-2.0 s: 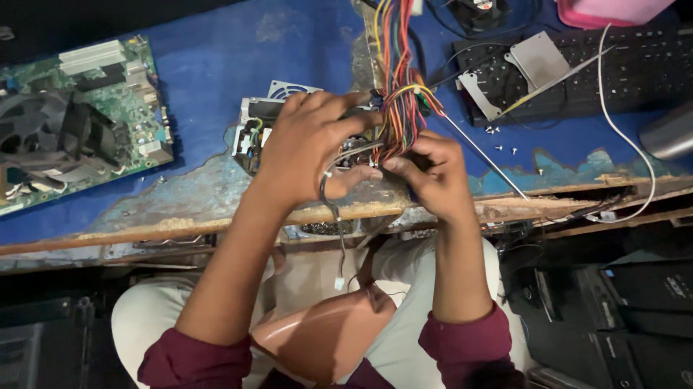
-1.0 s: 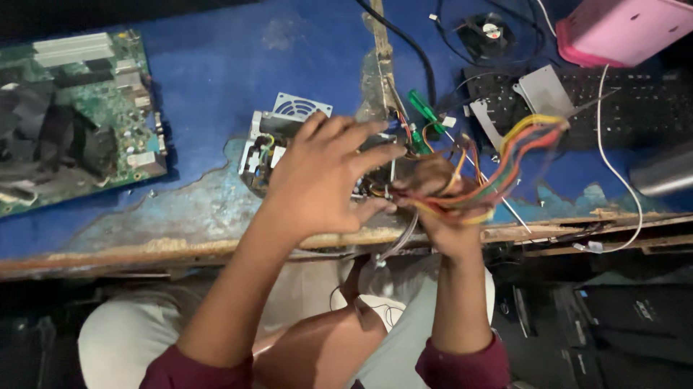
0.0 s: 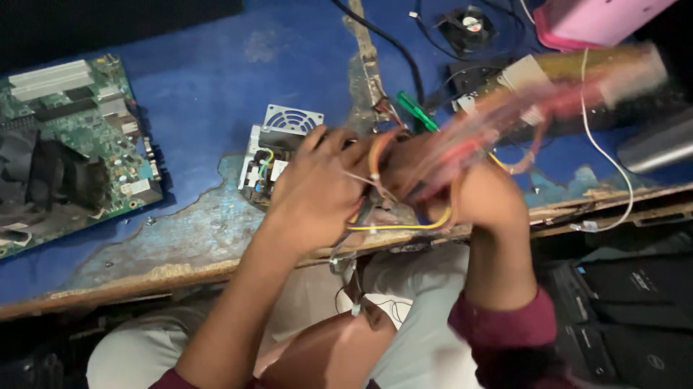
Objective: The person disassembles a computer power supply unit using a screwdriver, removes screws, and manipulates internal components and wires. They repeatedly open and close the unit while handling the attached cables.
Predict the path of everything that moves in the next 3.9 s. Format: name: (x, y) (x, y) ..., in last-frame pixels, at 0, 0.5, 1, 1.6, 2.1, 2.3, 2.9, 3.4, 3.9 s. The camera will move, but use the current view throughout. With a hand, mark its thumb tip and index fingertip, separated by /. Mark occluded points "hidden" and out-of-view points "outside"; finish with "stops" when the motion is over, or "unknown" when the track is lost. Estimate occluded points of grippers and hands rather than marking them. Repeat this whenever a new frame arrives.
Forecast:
open power supply unit: (303, 173) (315, 169) (323, 167) (301, 170) (298, 171) (296, 170) (312, 177) (307, 178) (307, 178)
multicolored power supply wire bundle: (487, 130) (358, 128) (387, 133) (378, 143) (375, 136) (349, 120) (373, 135) (360, 135) (370, 139)
thick green-handled screwdriver: (416, 148) (416, 148) (416, 148) (416, 148) (416, 148) (415, 149) (415, 151) (444, 127) (580, 132)
left hand: (371, 215)/(377, 158) (386, 213)/(380, 161) (385, 221)/(387, 164) (350, 169)/(351, 156) (353, 156)/(354, 145) (357, 147)/(357, 135) (402, 180)/(398, 158) (399, 177)/(393, 164) (396, 176)/(394, 154)
right hand: (416, 211)/(406, 196) (395, 183)/(400, 157) (390, 170)/(397, 168) (417, 206)/(406, 143) (458, 84)/(446, 82) (359, 104)/(367, 105) (408, 175)/(435, 159) (438, 142)/(462, 122) (633, 127)/(676, 99)

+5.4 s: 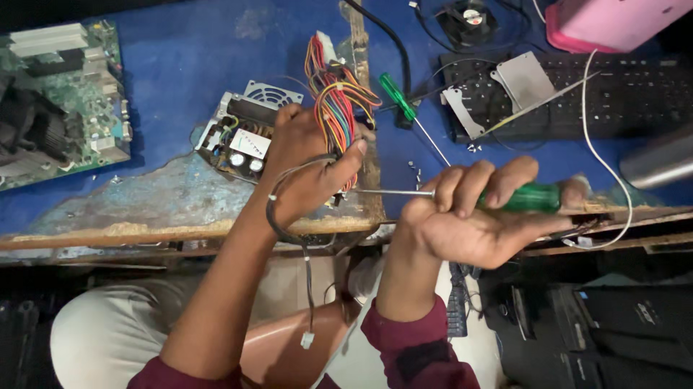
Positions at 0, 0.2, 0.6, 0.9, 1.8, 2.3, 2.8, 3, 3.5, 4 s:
multicolored power supply wire bundle: (336, 106) (333, 108) (329, 111) (327, 110) (324, 115) (329, 115) (327, 115) (328, 114) (330, 115) (325, 111)
thick green-handled screwdriver: (476, 196) (478, 209) (449, 240) (434, 253) (452, 222) (442, 164) (431, 146) (454, 184) (408, 109) (362, 83)
left hand: (363, 152)/(360, 144) (363, 151)/(362, 144) (358, 154)/(357, 143) (357, 154)/(359, 139) (353, 158)/(358, 147) (358, 156)/(355, 145) (357, 157)/(352, 150) (356, 156)/(358, 148) (356, 159)/(358, 147) (351, 155)/(347, 152)
right hand: (566, 226)/(569, 198) (555, 253)/(558, 221) (504, 271)/(536, 266) (469, 269)/(504, 281) (474, 224)/(547, 230) (477, 166)/(525, 134) (459, 143)/(498, 92) (492, 172)/(529, 151) (423, 68)/(445, 33) (341, 38)/(343, 13)

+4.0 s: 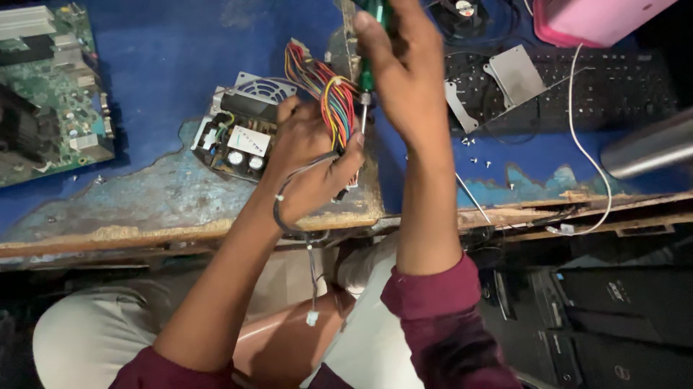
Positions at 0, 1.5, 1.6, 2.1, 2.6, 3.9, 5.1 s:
open power supply unit: (269, 140) (303, 131) (303, 129) (308, 132) (309, 132) (308, 145) (302, 131)
multicolored power supply wire bundle: (334, 99) (371, 101) (371, 101) (383, 91) (482, 147) (462, 150) (457, 109)
thick green-handled screwdriver: (368, 70) (387, 154) stops
left hand: (361, 144)/(355, 141) (377, 183)/(377, 148) (375, 182)/(373, 154) (368, 169)/(370, 156) (369, 149)/(370, 142) (292, 192)/(228, 74) (346, 180)/(338, 94)
right hand: (349, 23)/outside (439, 180)/(420, 159) (438, 162)/(432, 143) (373, 157)/(423, 98) (420, 196)/(431, 187) (389, 202)/(421, 150) (391, 137)/(432, 102)

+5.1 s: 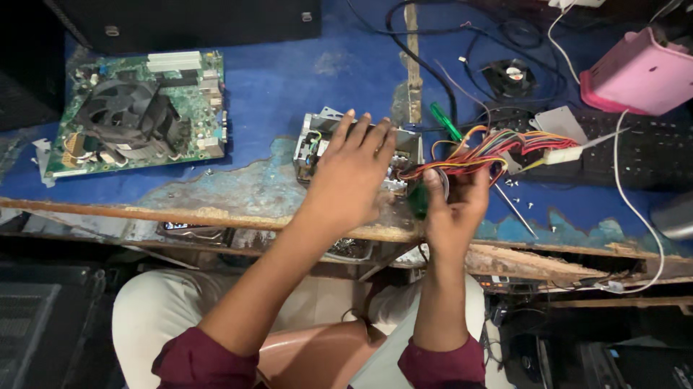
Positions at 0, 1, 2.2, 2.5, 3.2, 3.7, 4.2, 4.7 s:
multicolored power supply wire bundle: (485, 155) (481, 164) (473, 170) (484, 173) (471, 172) stops
left hand: (385, 201)/(391, 131) (382, 204)/(388, 138) (305, 201)/(306, 122) (309, 201)/(307, 122) (310, 202)/(299, 119) (305, 199)/(300, 123) (307, 196)/(302, 126) (308, 194)/(301, 127)
right hand: (428, 172)/(465, 149) (425, 176)/(464, 151) (458, 173)/(441, 180) (478, 182)/(471, 189) (338, 191)/(345, 154) (327, 171)/(321, 151) stops

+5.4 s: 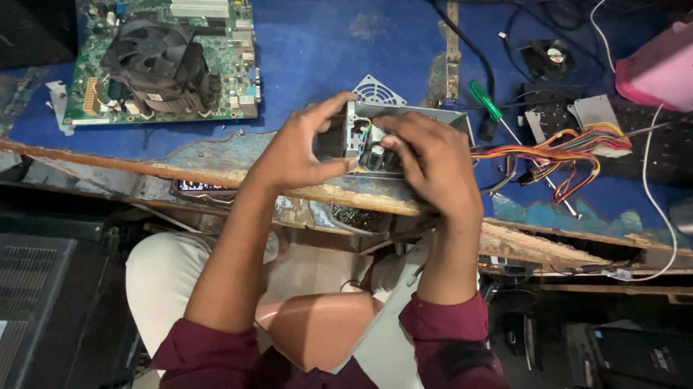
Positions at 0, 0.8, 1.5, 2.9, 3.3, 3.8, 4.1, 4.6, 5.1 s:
open power supply unit: (405, 140) (401, 141) (405, 142) (427, 144) (416, 142) (408, 141) (409, 140) (410, 140) (416, 146)
multicolored power supply wire bundle: (558, 151) (558, 151) (555, 152) (580, 175) (567, 171) (535, 165) (543, 158) (598, 153) (582, 157)
left hand: (352, 166)/(355, 93) (345, 163)/(354, 94) (369, 184)/(367, 94) (430, 193)/(427, 101) (435, 188)/(456, 113) (429, 189)/(449, 113) (420, 185)/(448, 109) (426, 177)/(450, 113) (436, 188)/(452, 113)
right hand: (386, 140)/(380, 121) (457, 152)/(461, 126) (490, 169)/(496, 154) (483, 178)/(489, 160) (486, 177)/(490, 163) (490, 169)/(489, 150) (495, 167)/(488, 154) (506, 162)/(493, 158) (511, 161)/(506, 158)

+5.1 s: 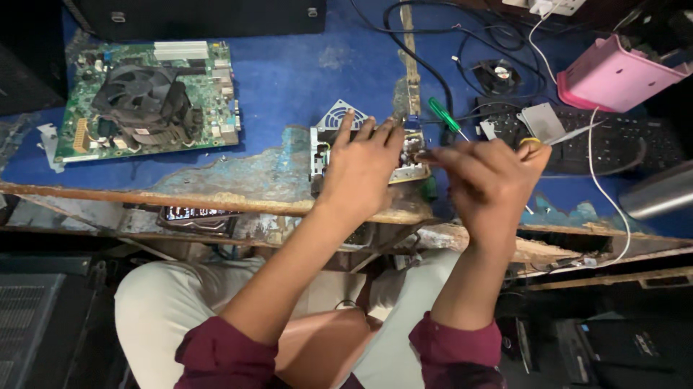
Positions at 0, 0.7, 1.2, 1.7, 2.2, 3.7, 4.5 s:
multicolored power supply wire bundle: (509, 151) (480, 168) stops
left hand: (391, 193)/(395, 125) (395, 178)/(399, 127) (391, 183)/(405, 128) (391, 185)/(405, 131) (388, 186)/(403, 133) (385, 181)/(404, 135) (394, 178)/(411, 136)
right hand: (446, 160)/(438, 157) (424, 193)/(437, 185) (414, 182)/(427, 171) (414, 179)/(428, 170) (414, 178)/(429, 168) (406, 180)/(422, 170) (412, 174)/(428, 151)

